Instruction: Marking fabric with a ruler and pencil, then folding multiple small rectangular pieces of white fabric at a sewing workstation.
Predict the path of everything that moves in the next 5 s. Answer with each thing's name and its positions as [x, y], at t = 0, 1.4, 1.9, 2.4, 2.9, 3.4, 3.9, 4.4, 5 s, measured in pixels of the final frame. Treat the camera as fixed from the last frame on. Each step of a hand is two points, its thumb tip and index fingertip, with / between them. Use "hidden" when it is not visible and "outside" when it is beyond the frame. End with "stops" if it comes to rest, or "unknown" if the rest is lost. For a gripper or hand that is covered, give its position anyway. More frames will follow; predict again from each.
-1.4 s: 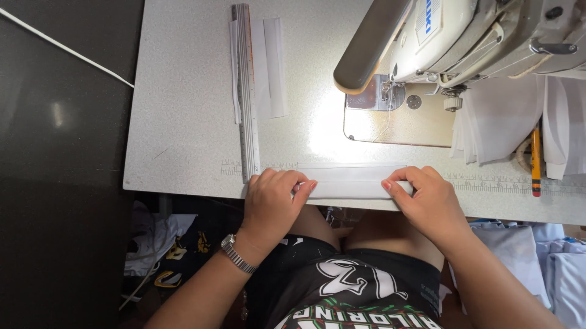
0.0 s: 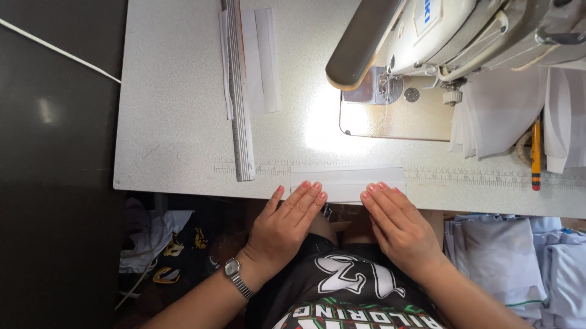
white rectangular fabric piece: [346, 186] [339, 181] [339, 198] [342, 174] [339, 175] [337, 180] [337, 180] [337, 190] [343, 182]
left hand: [308, 210]/[325, 196] [328, 215]/[332, 185] [299, 207]/[310, 203] [305, 191]/[307, 182] [299, 189]/[299, 183] [294, 184]/[288, 186] [313, 193]/[325, 184] [300, 201]/[307, 195] [307, 177]/[304, 164]
right hand: [373, 216]/[363, 197] [359, 219]/[359, 188] [375, 211]/[368, 200] [378, 194]/[377, 186] [381, 185]/[379, 185] [381, 180]/[387, 180] [371, 189]/[359, 181] [371, 209]/[359, 202] [378, 184]/[378, 177]

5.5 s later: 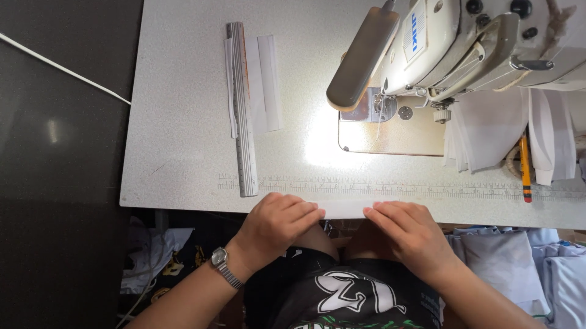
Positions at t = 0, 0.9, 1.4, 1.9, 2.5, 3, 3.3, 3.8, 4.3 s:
white rectangular fabric piece: [343, 209] [346, 195] [339, 210] outside [583, 136] [583, 136] [583, 136] hidden hidden
white rectangular fabric piece: hidden hidden hidden hidden hidden hidden [403, 185] [346, 200] [411, 149]
white rectangular fabric piece: hidden hidden hidden hidden [481, 126] [423, 149] [369, 168] [328, 172] [313, 151]
left hand: [310, 213]/[322, 211] [345, 208]/[356, 192] [316, 236]/[310, 205] [399, 190]/[405, 179] [470, 140]/[454, 129] [404, 157]/[398, 140] [341, 173]/[340, 156] [299, 165]/[312, 153] [287, 134]/[304, 114]
right hand: [385, 223]/[368, 210] [347, 218]/[349, 184] [384, 227]/[365, 215] outside [461, 160]/[489, 144] [471, 158]/[488, 139] [421, 176]/[428, 146] [366, 205]/[366, 185] [428, 190]/[443, 172]

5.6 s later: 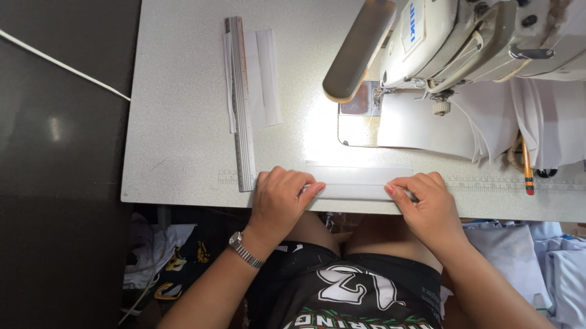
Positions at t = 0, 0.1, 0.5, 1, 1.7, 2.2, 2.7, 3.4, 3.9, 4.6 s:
white rectangular fabric piece: [357, 181] [358, 181] [360, 183] [359, 181] [362, 184] [352, 200] [350, 194] [349, 195] [352, 196] [353, 190]
left hand: [324, 188]/[312, 187] [324, 183]/[311, 182] [325, 191]/[316, 190] [322, 187]/[313, 186] [331, 194]/[345, 190] [328, 209]/[330, 206] [317, 195]/[310, 186] [347, 216]/[359, 195] [315, 211]/[337, 198] [351, 201]/[361, 182]
right hand: [389, 189]/[389, 189] [390, 187]/[392, 186] [394, 185]/[397, 185] [399, 185]/[403, 185] [399, 196]/[380, 186] [376, 214]/[373, 206] [381, 192]/[385, 189] [376, 192]/[385, 178] [372, 218]/[373, 191] [362, 195]/[365, 175]

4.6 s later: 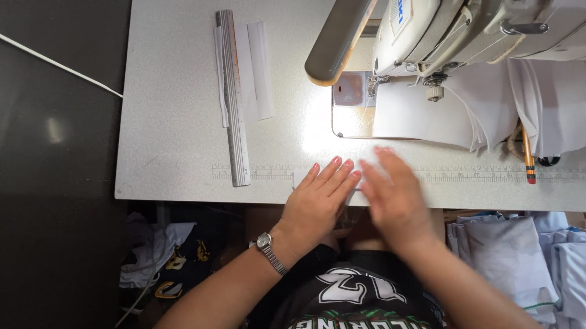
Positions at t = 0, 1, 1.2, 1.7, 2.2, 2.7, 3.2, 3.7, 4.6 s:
white rectangular fabric piece: [348, 181] [533, 112] [575, 97] [573, 105] hidden hidden hidden hidden hidden
white rectangular fabric piece: [421, 112] [421, 112] [423, 115] [351, 181] [352, 179] [350, 177] [352, 177] [342, 183] [340, 178]
left hand: [347, 193]/[357, 174] [388, 168]/[395, 165] [408, 140]/[430, 131] [344, 204]/[351, 201] [319, 187]/[314, 185] [316, 184]/[307, 188] [322, 191]/[328, 181] [323, 217]/[341, 198] [333, 188]/[333, 173]

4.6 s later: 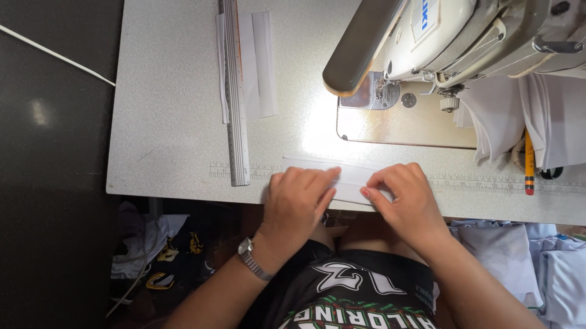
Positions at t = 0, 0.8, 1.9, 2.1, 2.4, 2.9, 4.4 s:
white rectangular fabric piece: [342, 181] [335, 182] [341, 191] [343, 191] [344, 189] [336, 191] outside
left hand: [336, 192]/[336, 177] [303, 187]/[288, 183] [313, 194]/[312, 187] [312, 186]/[310, 179] [310, 185]/[308, 178] [352, 229]/[372, 193] [476, 158]/[457, 151]
right hand: [362, 191]/[368, 184] [366, 190]/[371, 188] [375, 193]/[371, 186] [373, 185]/[375, 182] [374, 183]/[378, 184] [376, 184]/[376, 185] outside

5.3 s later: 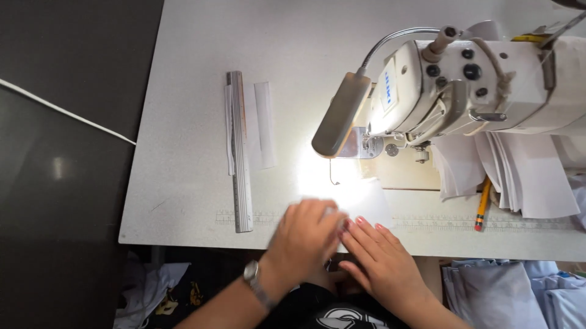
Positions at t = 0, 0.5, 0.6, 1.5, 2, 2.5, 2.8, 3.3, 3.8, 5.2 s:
white rectangular fabric piece: [353, 206] [347, 222] [347, 219] [342, 217] [345, 216] [347, 216] [347, 218] [344, 239] [341, 235] [348, 227]
left hand: [337, 235]/[337, 218] [321, 246]/[320, 237] [320, 234]/[318, 231] [312, 217]/[302, 223] [354, 254]/[357, 223] [345, 252]/[351, 224] [311, 254]/[314, 224] [310, 250]/[311, 242] [302, 235]/[300, 226] [327, 223]/[329, 212]
right hand: [343, 263]/[341, 235] [377, 238]/[379, 241] [376, 231]/[380, 232] [372, 213]/[382, 220] [372, 216]/[383, 221] [360, 261]/[365, 224] [364, 259]/[367, 226] [379, 247]/[374, 236] [369, 224]/[376, 223] [374, 225]/[374, 217]

